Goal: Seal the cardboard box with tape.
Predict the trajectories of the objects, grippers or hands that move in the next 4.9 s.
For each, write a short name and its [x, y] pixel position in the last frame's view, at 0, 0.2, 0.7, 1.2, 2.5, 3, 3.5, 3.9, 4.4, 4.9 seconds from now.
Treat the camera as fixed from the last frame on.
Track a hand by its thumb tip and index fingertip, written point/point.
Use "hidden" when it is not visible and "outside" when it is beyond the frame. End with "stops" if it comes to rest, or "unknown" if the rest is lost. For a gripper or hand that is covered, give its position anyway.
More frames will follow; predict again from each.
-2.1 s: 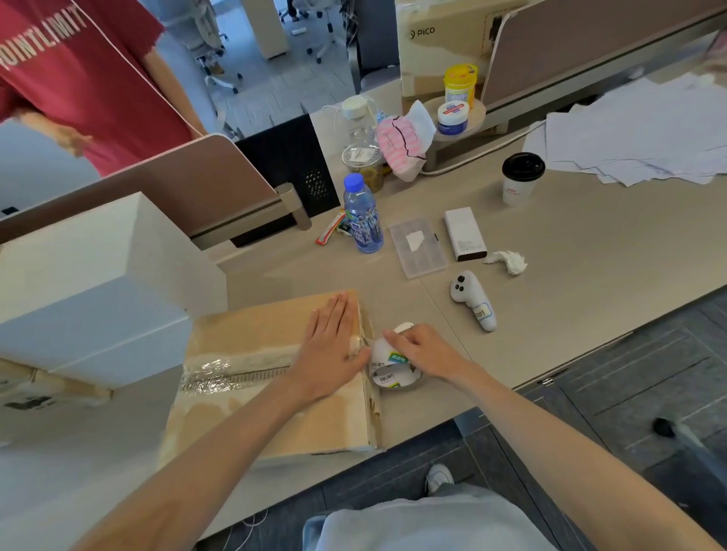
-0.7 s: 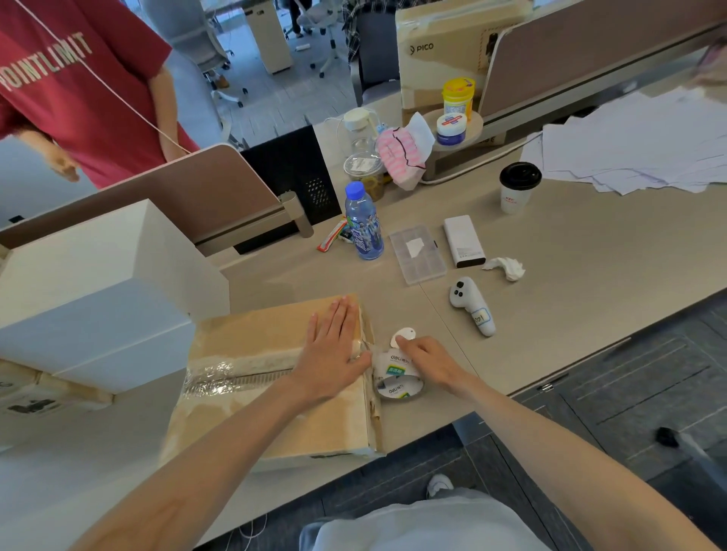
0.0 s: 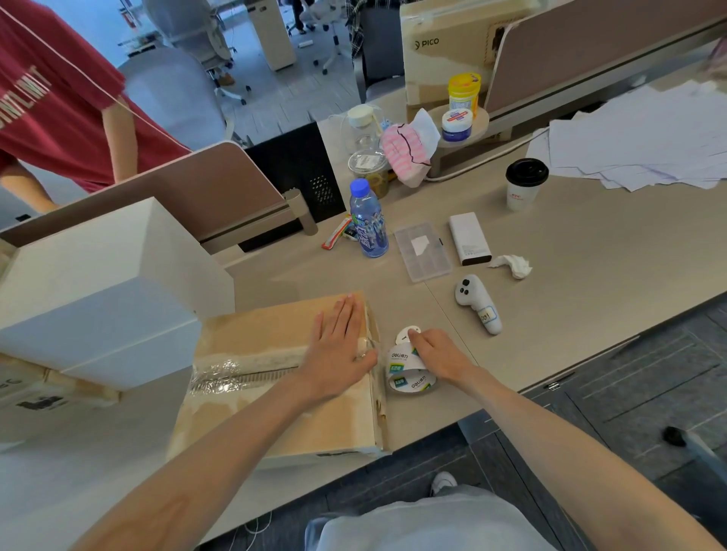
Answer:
small white oval cutter: [408, 335] [408, 335] [408, 335] [408, 335] [403, 337] [410, 326] [405, 340] [395, 353] [393, 353] [391, 367]
left hand: [375, 349]/[356, 298] [375, 348]/[356, 298] [376, 352]/[356, 298] [376, 364]/[357, 297] [374, 367]/[356, 298] [368, 342]/[357, 313] [361, 321]/[357, 308] stops
right hand: [410, 331]/[424, 353] [408, 331]/[422, 352] [407, 338]/[421, 360] [395, 344]/[412, 363] [401, 323]/[411, 343] [415, 332]/[415, 326] [400, 337]/[401, 343] [382, 349]/[389, 359] [382, 345]/[386, 357] [384, 362]/[388, 379]

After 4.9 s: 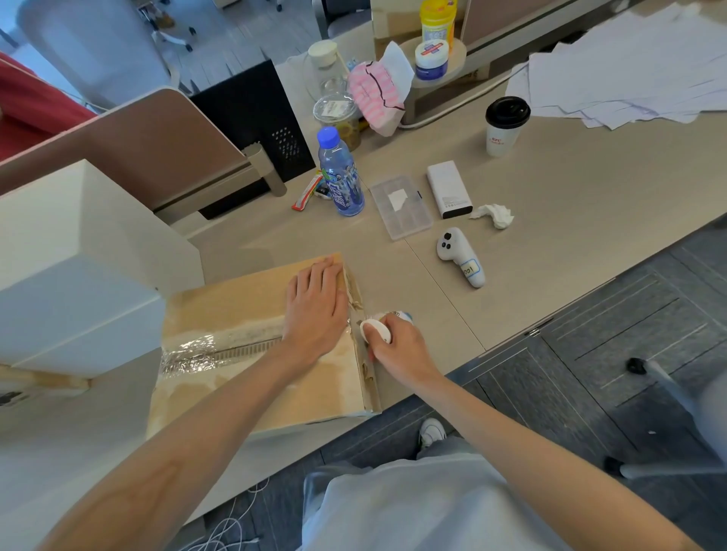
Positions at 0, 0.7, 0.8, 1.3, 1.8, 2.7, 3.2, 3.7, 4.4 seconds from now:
roll of clear packing tape: [401, 320] [401, 320] [401, 320] [401, 320] [384, 335] [388, 269] [226, 219] [153, 177] [160, 126]
small white oval cutter: [376, 331] [401, 296] [402, 289] [394, 278] [364, 271] stops
left hand: [336, 288]/[334, 271] [336, 288]/[334, 271] [336, 289]/[334, 271] [336, 290]/[333, 270] [336, 289]/[334, 271] [328, 256]/[339, 257] [250, 209]/[248, 207] [169, 159]/[174, 164] [139, 88]/[145, 97]
right hand: [368, 325]/[373, 342] [398, 293]/[393, 299] [400, 286]/[398, 296] [391, 275]/[393, 267] [366, 337]/[370, 330] [384, 260]/[388, 257] [254, 198]/[252, 200] [186, 170]/[194, 113] [177, 117]/[199, 89]

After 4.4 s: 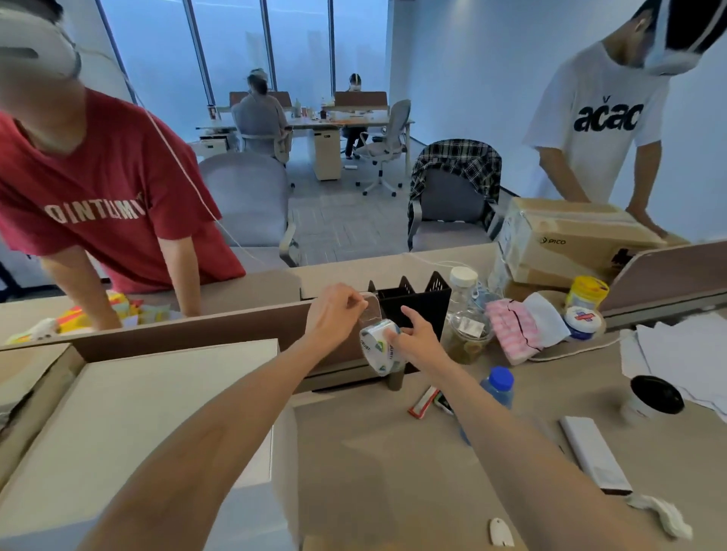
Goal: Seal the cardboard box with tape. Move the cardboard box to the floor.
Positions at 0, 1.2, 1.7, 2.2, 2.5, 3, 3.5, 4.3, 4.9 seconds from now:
left hand: [364, 300]/[362, 306] [370, 287]/[355, 291] [373, 290]/[340, 284] [351, 293]/[330, 289] [363, 314]/[364, 305] [387, 513]/[385, 489] outside outside outside
right hand: [385, 331]/[402, 307] [384, 334]/[393, 317] [384, 336]/[395, 321] [378, 331]/[387, 335] [399, 316]/[402, 311] [468, 475]/[460, 458] outside outside outside

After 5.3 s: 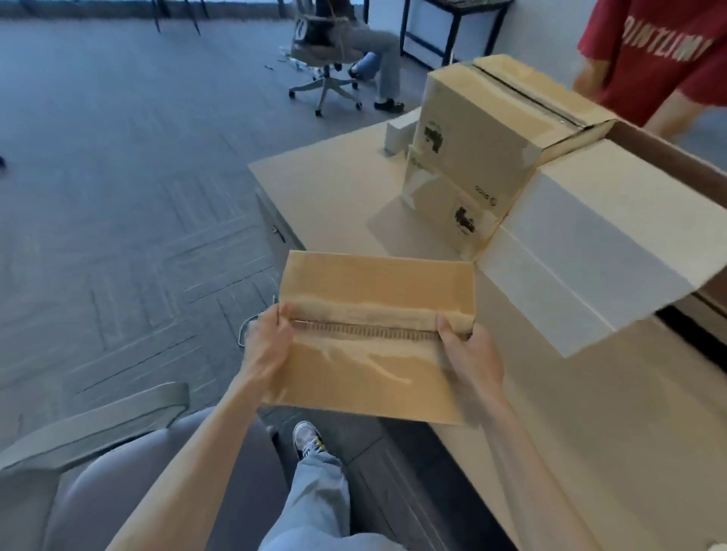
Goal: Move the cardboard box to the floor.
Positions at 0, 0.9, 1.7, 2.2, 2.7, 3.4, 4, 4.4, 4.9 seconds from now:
flat taped cardboard box: [375, 333] [207, 163] [119, 82] [172, 30] [239, 15] [315, 65] [340, 93] [345, 133] [349, 173]
left hand: [282, 305]/[292, 320] [112, 154]/[131, 169] [48, 74]/[60, 90] [130, 26]/[139, 41] [228, 16]/[231, 29] [337, 70]/[337, 77] [365, 109]/[364, 106] [366, 148]/[364, 153] [365, 187]/[365, 189]
right hand: [439, 314]/[443, 328] [265, 127]/[260, 145] [173, 69]/[173, 86] [221, 36]/[216, 47] [278, 41]/[268, 42] [308, 97]/[310, 100] [311, 123]/[315, 127] [324, 165]/[322, 162] [335, 206]/[330, 210]

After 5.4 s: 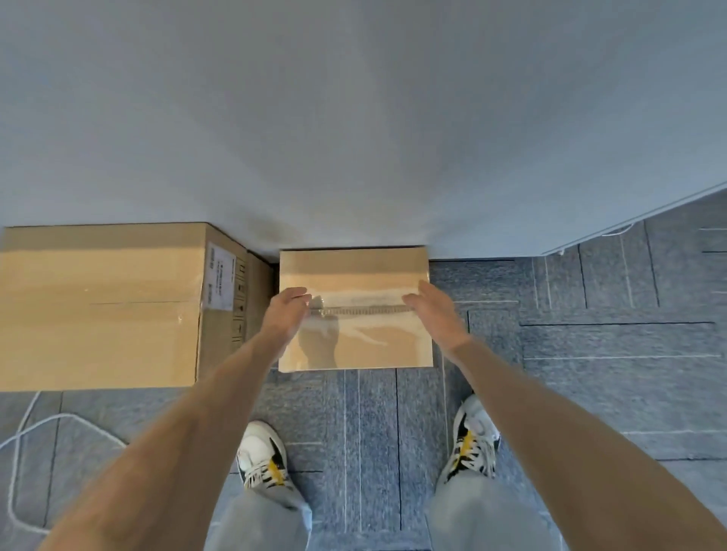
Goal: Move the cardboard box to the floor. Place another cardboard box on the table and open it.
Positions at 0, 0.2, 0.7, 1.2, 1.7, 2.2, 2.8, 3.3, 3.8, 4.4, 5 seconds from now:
flat taped cardboard box: [356, 309] [701, 146] [701, 146] [701, 146] [701, 146] [701, 146] [701, 146] [701, 146] hidden hidden hidden
left hand: [304, 312]/[311, 297] [345, 314]/[359, 297] unknown
right hand: [401, 297]/[415, 284] [428, 313]/[429, 300] unknown

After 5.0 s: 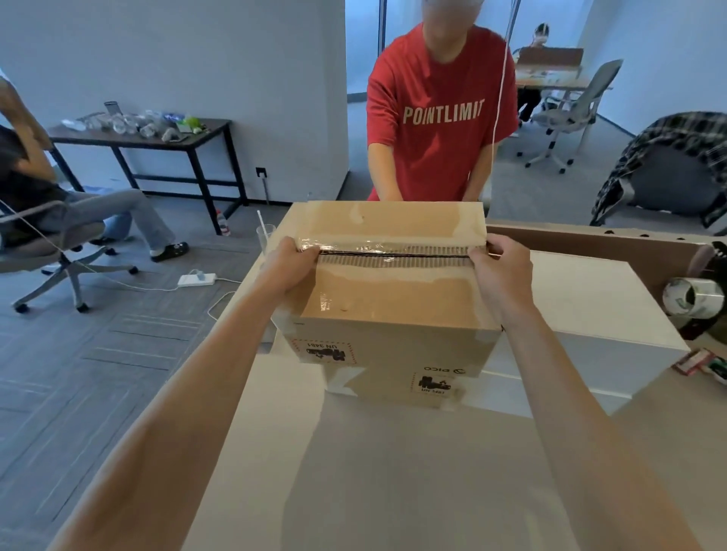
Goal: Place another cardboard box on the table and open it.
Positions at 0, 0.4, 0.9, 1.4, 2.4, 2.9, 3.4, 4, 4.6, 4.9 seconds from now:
cardboard box with loose flaps: [386, 278] [456, 303] [714, 302] outside outside outside outside outside outside outside
left hand: [317, 244]/[303, 251] [358, 256]/[349, 247] [672, 214]/[635, 194] outside outside/[686, 480] outside/[703, 485] outside outside outside/[724, 428] outside
right hand: [478, 245]/[475, 236] [595, 309]/[595, 285] outside outside outside outside outside outside outside outside

